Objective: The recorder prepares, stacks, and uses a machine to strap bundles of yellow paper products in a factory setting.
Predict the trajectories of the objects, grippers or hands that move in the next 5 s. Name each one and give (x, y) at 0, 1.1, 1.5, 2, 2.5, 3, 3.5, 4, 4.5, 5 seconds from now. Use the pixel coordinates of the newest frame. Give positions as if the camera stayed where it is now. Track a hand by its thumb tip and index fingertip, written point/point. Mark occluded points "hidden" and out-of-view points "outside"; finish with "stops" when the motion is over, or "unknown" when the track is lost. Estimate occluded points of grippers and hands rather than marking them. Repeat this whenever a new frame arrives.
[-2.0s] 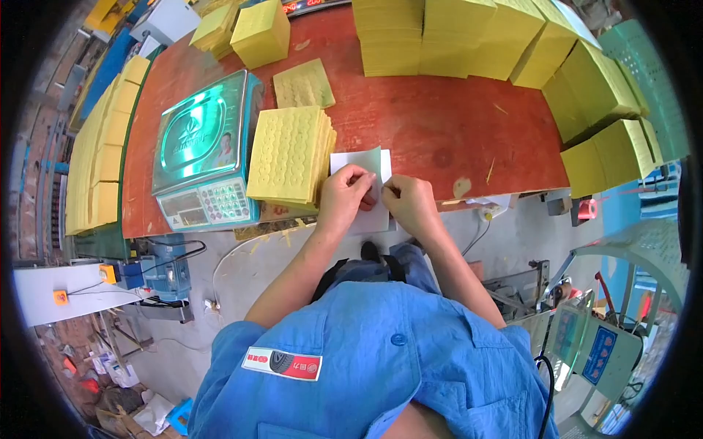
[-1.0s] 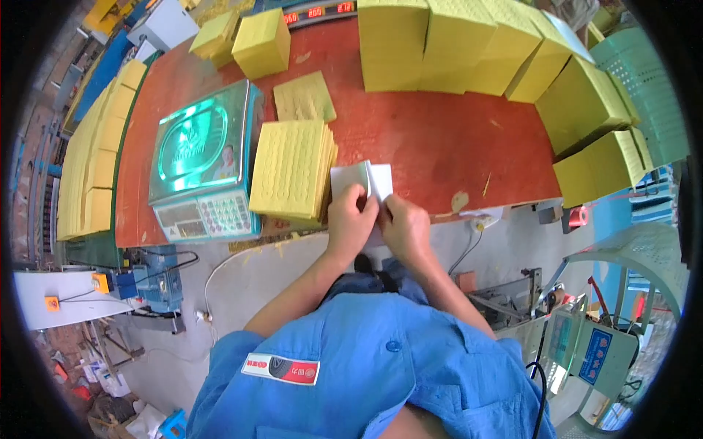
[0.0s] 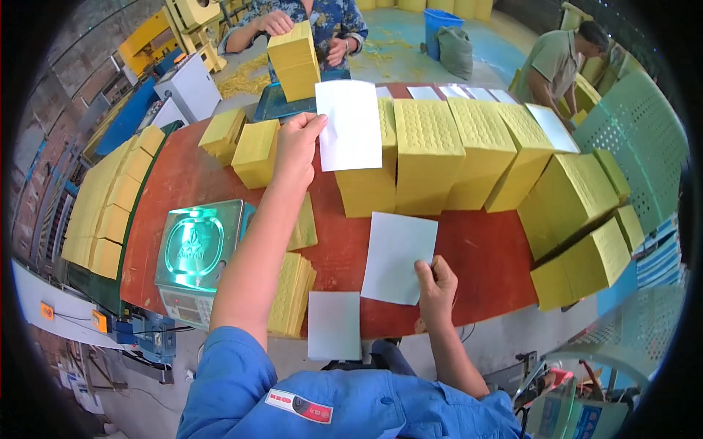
tall stack of yellow paper: (366, 176) (366, 176) (369, 182) (382, 246) (417, 297) (414, 299) (415, 300) (412, 309) (405, 301) (399, 307)
single white paper sheet: (349, 125) (373, 137) (367, 153) (383, 220) (429, 266) (432, 270) (434, 273) (423, 285) hidden hidden
single white paper sheet: (398, 258) (386, 244) (411, 250) (442, 293) (425, 351) (415, 355) (453, 344) (443, 328) (480, 325) (465, 316)
left hand: (324, 117)/(326, 122) (381, 117)/(377, 111) (380, 138)/(376, 130) (393, 190)/(382, 167) (453, 240)/(444, 201) (454, 242)/(442, 202) (455, 244)/(445, 202) (451, 259)/(444, 219) (349, 257)/(367, 242) (331, 283)/(344, 269)
right hand: (419, 262)/(430, 280) (404, 242)/(400, 245) (426, 253)/(417, 247) (449, 298)/(440, 289) (435, 353)/(430, 341) (430, 356)/(424, 344) (458, 349)/(452, 331) (439, 337)/(433, 324) (476, 335)/(466, 321) (461, 328)/(467, 303)

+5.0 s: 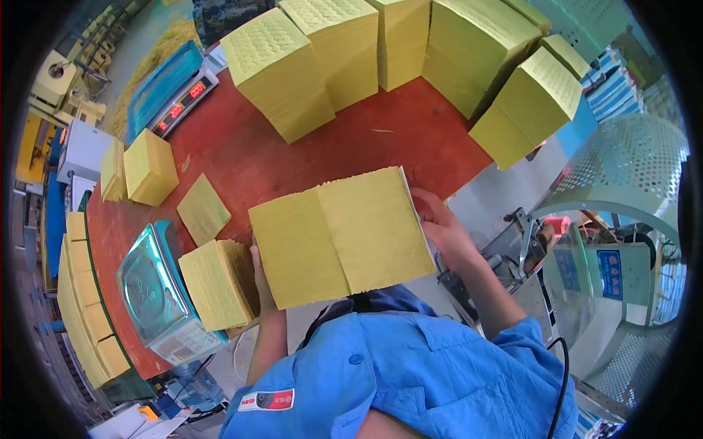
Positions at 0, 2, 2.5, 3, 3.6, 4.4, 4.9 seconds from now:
tall stack of yellow paper: (341, 237) (448, 306) (530, 353) (529, 348) (539, 348) (554, 353) (552, 352)
single white paper sheet: (415, 212) (518, 310) hidden hidden hidden hidden hidden
left hand: (261, 254)/(269, 230) (395, 341)/(398, 287) (505, 366)/(517, 348) (511, 353)/(519, 347) (523, 355)/(530, 342) (526, 352)/(537, 336) (534, 356)/(537, 346)
right hand: (417, 227)/(411, 197) (501, 334)/(501, 315) (546, 385)/(552, 374) (549, 374)/(551, 369) (550, 376)/(550, 375) (571, 393)/(580, 386) (559, 367)/(578, 357)

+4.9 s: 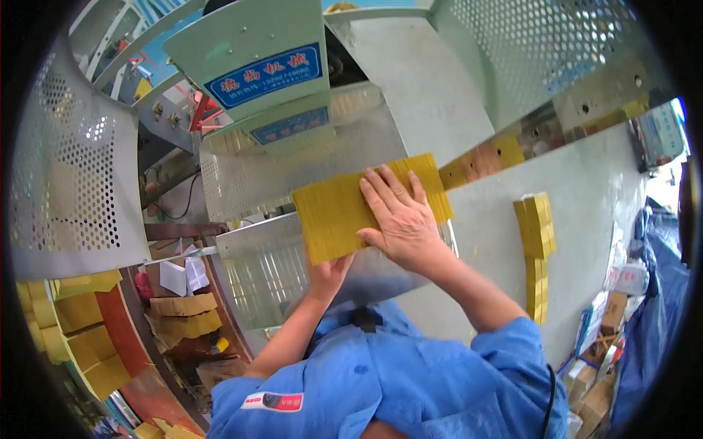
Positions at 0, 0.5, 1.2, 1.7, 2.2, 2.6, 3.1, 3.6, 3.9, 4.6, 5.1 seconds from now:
tall stack of yellow paper: (370, 207) (366, 208) (350, 235) (348, 234) (346, 234) (345, 189) (346, 189) (348, 187) (348, 187) (345, 201) (351, 241)
left hand: (352, 249)/(343, 237) (344, 250)/(337, 242) (291, 235)/(303, 238) (278, 240)/(290, 240) (284, 244)/(293, 225) (288, 199)/(292, 181) (295, 205)/(296, 182) (298, 203)/(302, 186) (303, 201)/(308, 187) (297, 225)/(299, 209) (289, 267)/(288, 260)
right hand: (363, 238)/(371, 184) (429, 233)/(430, 209) (403, 219)/(404, 223) (410, 210)/(398, 213) (409, 215)/(395, 200) (406, 172)/(389, 159) (405, 172)/(390, 163) (408, 173)/(394, 163) (403, 174)/(388, 170) (402, 182)/(390, 175) (415, 221)/(408, 213)

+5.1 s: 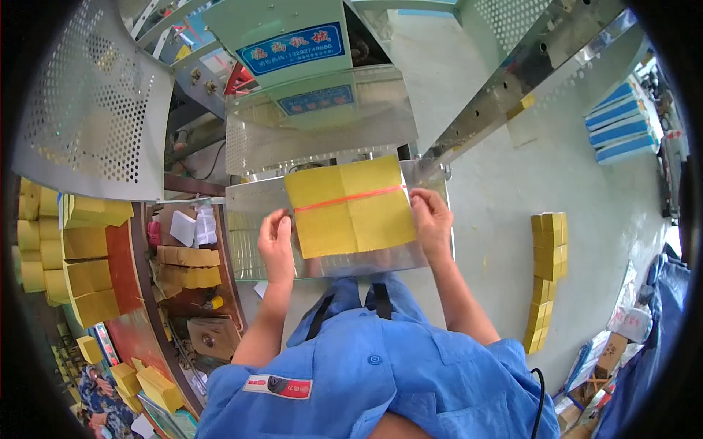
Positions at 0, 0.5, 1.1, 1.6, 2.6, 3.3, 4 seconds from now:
tall stack of yellow paper: (350, 206) (351, 202) (372, 249) (509, 355) (565, 316) (552, 293) (603, 284)
left hand: (287, 220)/(288, 214) (300, 210)/(297, 205) (319, 209)/(347, 206) (518, 318)/(515, 321) (567, 304)/(565, 293) (550, 288)/(553, 277) (583, 295)/(581, 288)
right hand: (416, 199)/(412, 191) (412, 197)/(408, 186) (427, 244)/(421, 229) (518, 370)/(519, 358) (557, 334)/(557, 328) (545, 308)/(542, 308) (604, 310)/(602, 302)

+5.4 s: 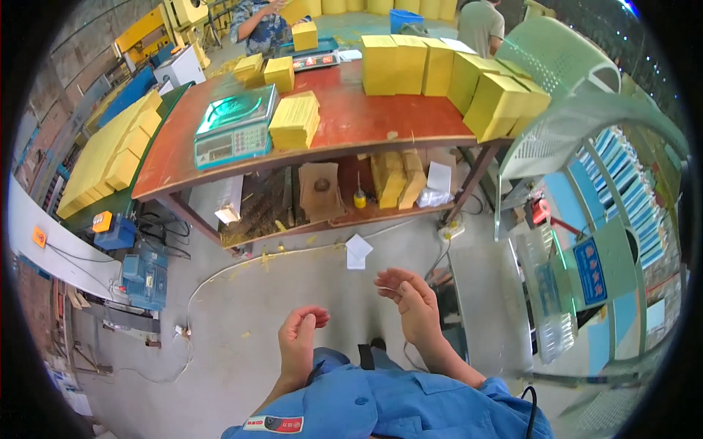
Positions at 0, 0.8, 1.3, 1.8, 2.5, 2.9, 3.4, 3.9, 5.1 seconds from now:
left hand: (310, 316)/(320, 311) (364, 213)/(369, 214) (358, 254)/(359, 257) (350, 264)/(349, 266) (352, 266)/(350, 268) (353, 264)/(348, 270) (351, 266)/(343, 267) (350, 271)/(343, 267) (352, 256)/(353, 252)
right hand: (401, 286)/(388, 272) (388, 209)/(383, 202) (377, 252)/(375, 250) (367, 252)/(373, 243) (363, 268)/(367, 259) (365, 266)/(369, 262) (363, 265)/(365, 260) (365, 257)/(365, 255) (361, 264)/(362, 262)

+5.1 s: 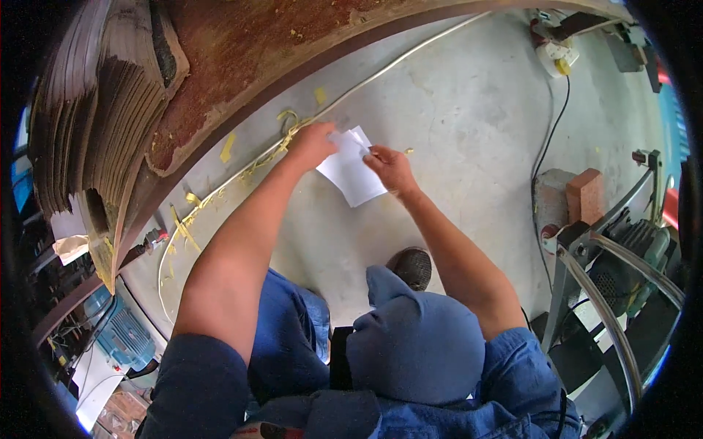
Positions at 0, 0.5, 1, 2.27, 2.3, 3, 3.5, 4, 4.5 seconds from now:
small pile of white paper sheets: (353, 167) (358, 173) (353, 174) (353, 175) (350, 175) (368, 388) hidden hidden hidden
left hand: (334, 149)/(332, 134) (342, 152)/(338, 137) (349, 155)/(335, 137) (346, 158)/(335, 142) (344, 159)/(336, 143) (313, 305)/(327, 251) unknown
right hand: (363, 161)/(366, 151) (371, 182)/(377, 156) (370, 180)/(374, 158) (371, 180)/(375, 156) (369, 181)/(374, 156) (364, 329)/(383, 294) unknown

